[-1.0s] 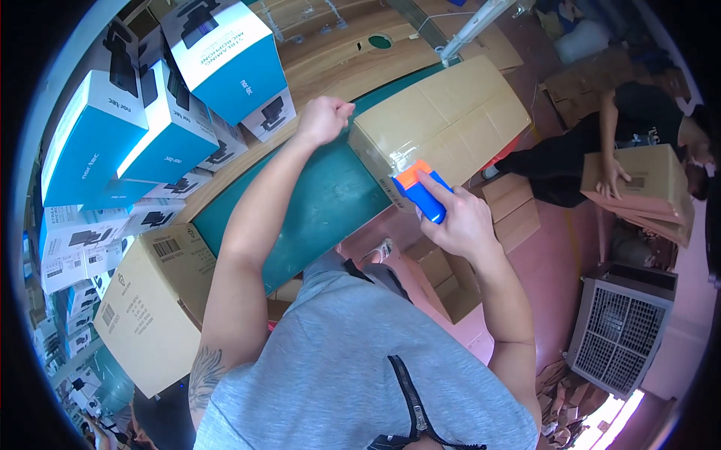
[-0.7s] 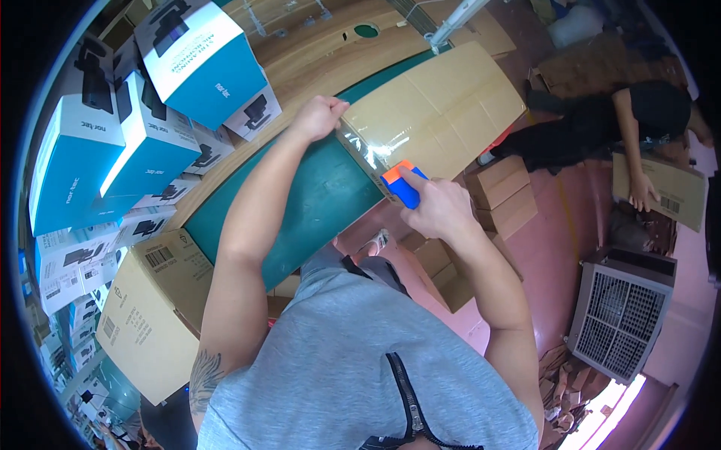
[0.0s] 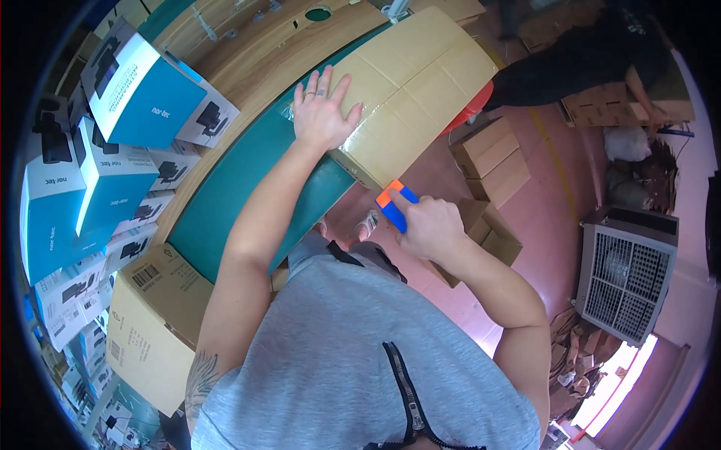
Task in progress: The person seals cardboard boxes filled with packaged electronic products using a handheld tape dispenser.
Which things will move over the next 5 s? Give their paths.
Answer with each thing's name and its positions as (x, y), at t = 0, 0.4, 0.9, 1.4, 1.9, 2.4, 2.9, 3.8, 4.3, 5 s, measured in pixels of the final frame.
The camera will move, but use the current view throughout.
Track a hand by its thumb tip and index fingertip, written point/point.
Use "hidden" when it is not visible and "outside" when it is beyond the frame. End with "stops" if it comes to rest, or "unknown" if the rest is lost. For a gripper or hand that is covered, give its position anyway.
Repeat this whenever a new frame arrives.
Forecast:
large taped cardboard box: (410, 94) (410, 94) (402, 78) (386, 83) (433, 94) (529, 153) (520, 172) stops
blue and orange tape dispenser: (395, 204) (420, 196) (435, 192) (504, 99) (510, 134) (543, 179) (499, 196) (416, 270) (318, 342) (290, 347)
left hand: (355, 106)/(343, 74) (309, 86)/(287, 89) (393, 181)/(397, 156) (347, 13)/(354, 25) (391, 63)/(402, 73) (547, 135)/(542, 132) (509, 134)/(514, 130) (484, 187)/(482, 181) (416, 313)/(413, 309) (342, 363)/(342, 362)
right hand: (404, 227)/(396, 195) (425, 236)/(426, 223) (440, 204)/(436, 191) (502, 128)/(505, 115) (472, 148)/(471, 143) (517, 187)/(520, 184) (462, 198)/(461, 196) (378, 249)/(376, 249) (297, 275)/(286, 276) (304, 286)/(297, 280)

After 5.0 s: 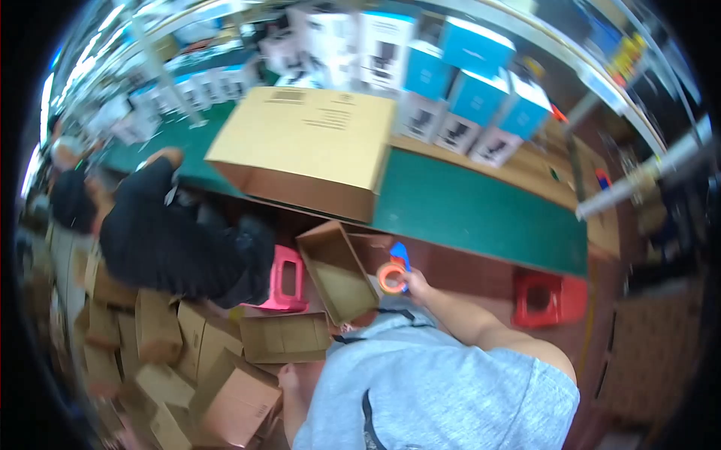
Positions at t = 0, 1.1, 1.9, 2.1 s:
blue and orange tape dispenser: (394, 271) (491, 201) (488, 209) (488, 209)
left hand: (300, 359)/(298, 359) (365, 294)/(360, 297) (352, 289)/(345, 293) (293, 330)/(286, 336)
right hand: (406, 277)/(404, 271) (468, 222)/(474, 215) (487, 242)/(488, 241) (510, 288)/(506, 285)

